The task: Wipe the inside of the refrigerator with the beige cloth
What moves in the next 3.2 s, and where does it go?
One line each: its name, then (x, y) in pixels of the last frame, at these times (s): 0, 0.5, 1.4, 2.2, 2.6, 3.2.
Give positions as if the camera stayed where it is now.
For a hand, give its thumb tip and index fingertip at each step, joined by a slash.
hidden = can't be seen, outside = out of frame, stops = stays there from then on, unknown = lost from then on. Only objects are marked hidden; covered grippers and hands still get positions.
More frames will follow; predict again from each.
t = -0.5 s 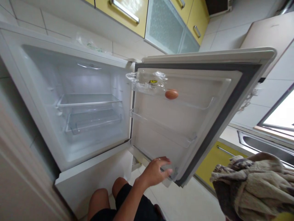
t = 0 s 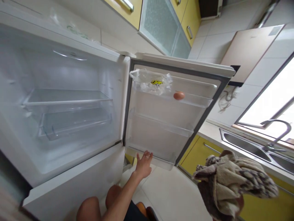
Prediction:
beige patterned cloth: (210, 167) (189, 155) (131, 130) (149, 155) (163, 159) (161, 157)

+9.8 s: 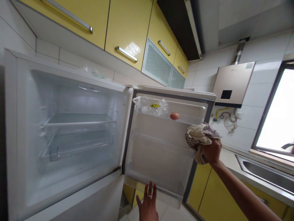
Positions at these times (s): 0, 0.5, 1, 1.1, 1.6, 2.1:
beige patterned cloth: (200, 139) (164, 133) (139, 132) (142, 134) (162, 139) (181, 138)
left hand: (152, 214)/(155, 185) (152, 203)/(155, 185) (152, 199)/(155, 186) (151, 204)/(154, 186) (149, 204)/(156, 183) (148, 208)/(156, 184)
right hand: (202, 139)/(202, 135) (168, 128)/(163, 126) (137, 126)/(134, 127) (139, 130)/(136, 130) (162, 138)/(159, 137) (186, 140)/(182, 138)

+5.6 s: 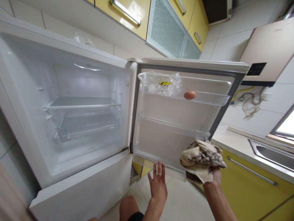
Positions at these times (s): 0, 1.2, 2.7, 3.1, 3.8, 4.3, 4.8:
white upper refrigerator door: (177, 118) (179, 119) (137, 114) stops
beige patterned cloth: hidden (153, 155) (140, 188) (100, 192) (82, 204) (102, 184) (111, 174)
left hand: (156, 182)/(163, 164) (159, 182)/(163, 164) (116, 192)/(117, 181) (79, 196)/(81, 183) (65, 185)/(67, 183) (81, 178)/(84, 175) (103, 171)/(101, 165)

